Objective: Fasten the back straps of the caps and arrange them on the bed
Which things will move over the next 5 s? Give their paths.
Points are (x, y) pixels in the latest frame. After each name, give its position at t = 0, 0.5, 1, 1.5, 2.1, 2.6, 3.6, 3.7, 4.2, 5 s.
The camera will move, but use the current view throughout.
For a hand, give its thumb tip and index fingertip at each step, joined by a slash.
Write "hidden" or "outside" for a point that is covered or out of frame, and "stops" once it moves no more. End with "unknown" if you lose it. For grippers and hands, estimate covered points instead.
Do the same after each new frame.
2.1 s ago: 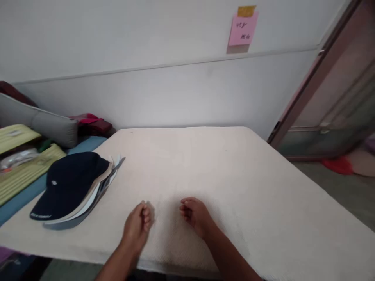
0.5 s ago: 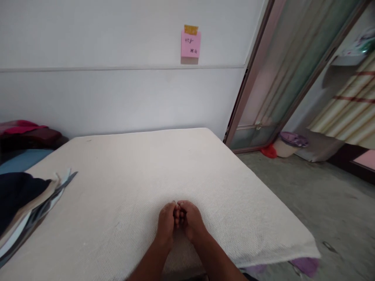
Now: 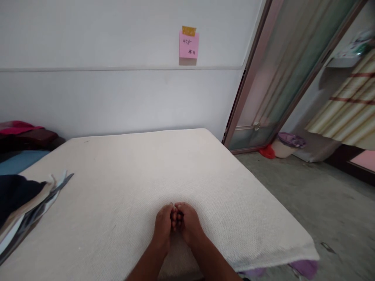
navy baseball cap: (13, 195) (13, 195) (13, 195) (13, 195) (13, 195) (13, 195) (13, 195) (13, 195) (13, 195) outside
left hand: (174, 204)/(177, 216) (155, 207)/(159, 220) (101, 211)/(115, 229) (89, 208)/(117, 228) (71, 212)/(109, 232) (30, 233)/(92, 251) (80, 227)/(81, 224) (50, 238)/(45, 239) outside outside
right hand: (176, 205)/(176, 212) (166, 210)/(165, 214) (169, 188)/(157, 206) (190, 183)/(169, 204) (201, 184)/(173, 206) (203, 195)/(163, 221) (159, 221)/(154, 226) (157, 222)/(152, 227) (142, 228)/(137, 235) (139, 229)/(134, 235)

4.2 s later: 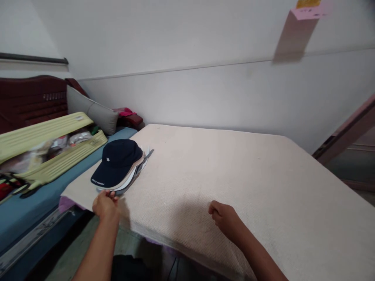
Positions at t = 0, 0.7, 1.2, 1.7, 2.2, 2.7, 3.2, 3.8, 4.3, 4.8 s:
navy baseball cap: (117, 160) (120, 159) (135, 154) (221, 187) (246, 230) (223, 225) (219, 239) (223, 261) (209, 239) (209, 260)
left hand: (110, 191)/(107, 191) (119, 178)/(118, 185) (145, 171)/(145, 170) (220, 224)/(221, 224) (207, 201)/(229, 211) (200, 191)/(212, 194) (208, 205)/(210, 207) (214, 224)/(220, 217) (200, 199)/(201, 197) (205, 216)/(207, 211)
right hand: (217, 214)/(212, 216) (213, 212)/(208, 215) (210, 210)/(206, 211) (262, 185)/(244, 181) (282, 207)/(274, 202) (261, 224)/(248, 211) (261, 222)/(247, 212) (273, 222)/(266, 220) (247, 208)/(243, 209) (252, 203)/(247, 202)

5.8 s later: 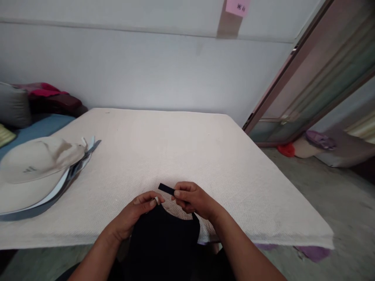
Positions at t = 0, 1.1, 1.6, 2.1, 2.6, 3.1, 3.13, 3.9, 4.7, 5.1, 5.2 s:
navy baseball cap: (162, 242) (163, 242) (163, 243) (163, 247) stops
left hand: (157, 202)/(161, 200) (158, 202)/(160, 197) (160, 204)/(162, 200) (164, 207)/(166, 206) (164, 208)/(166, 208) (164, 208)/(167, 209) (165, 208)/(167, 209) (165, 207)/(166, 206) stops
right hand: (175, 194)/(176, 199) (177, 205)/(177, 208) (175, 208)/(174, 212) (173, 209)/(175, 214) (174, 209)/(173, 211) (173, 207)/(174, 211) (173, 207)/(174, 210) (173, 206)/(171, 206) (172, 204)/(173, 205) stops

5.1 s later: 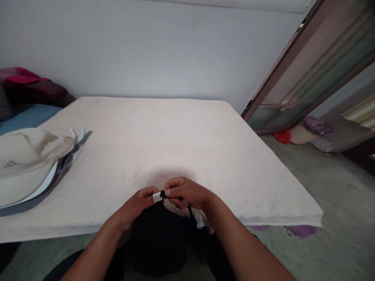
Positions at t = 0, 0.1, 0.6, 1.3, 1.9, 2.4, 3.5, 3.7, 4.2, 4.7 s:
left hand: (160, 197)/(162, 194) (159, 197)/(161, 194) (158, 196)/(159, 194) (162, 199)/(165, 198) (163, 198)/(169, 196) (159, 197)/(161, 194) (161, 199)/(161, 191) (159, 197)/(160, 193) (165, 202)/(165, 197) (165, 208)/(167, 197)
right hand: (166, 195)/(167, 195) (166, 193)/(167, 194) (166, 194)/(168, 195) (167, 202)/(167, 199) (165, 192)/(157, 191) (171, 196)/(173, 199) (170, 194)/(171, 199) (171, 192)/(171, 197) stops

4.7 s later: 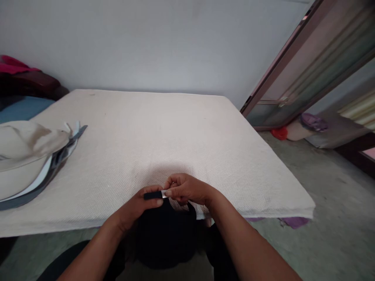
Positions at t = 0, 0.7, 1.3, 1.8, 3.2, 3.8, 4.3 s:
navy baseball cap: (166, 232) (162, 231) (165, 231) (164, 232) (175, 196) (171, 173) (172, 155)
left hand: (163, 202)/(166, 191) (163, 192)/(162, 201) (155, 186)/(159, 195) (161, 198)/(163, 199) (146, 168)/(158, 172) (135, 153)/(142, 143) (135, 146)/(137, 137)
right hand: (166, 195)/(167, 191) (164, 197)/(164, 193) (164, 196)/(166, 192) (162, 197)/(164, 194) (197, 160)/(197, 163) (203, 158)/(198, 166) (210, 169)/(200, 164)

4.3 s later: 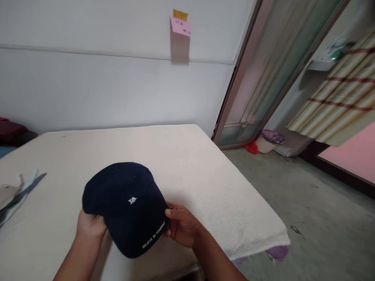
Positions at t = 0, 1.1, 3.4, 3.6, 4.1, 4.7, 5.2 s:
navy baseball cap: (126, 205) (202, 148) (198, 151) stops
beige baseball cap: (7, 194) (7, 194) outside outside (48, 190) (95, 215) (61, 267)
left hand: (95, 195)/(100, 183) (118, 202)/(122, 196) outside outside (73, 223)/(80, 216) (61, 231)/(92, 227) (66, 245)/(76, 236)
right hand: (166, 214)/(160, 207) (216, 159)/(215, 160) (188, 181)/(187, 180) (152, 192)/(153, 192) (126, 196)/(117, 204) (144, 194)/(138, 193) (115, 264)/(105, 255)

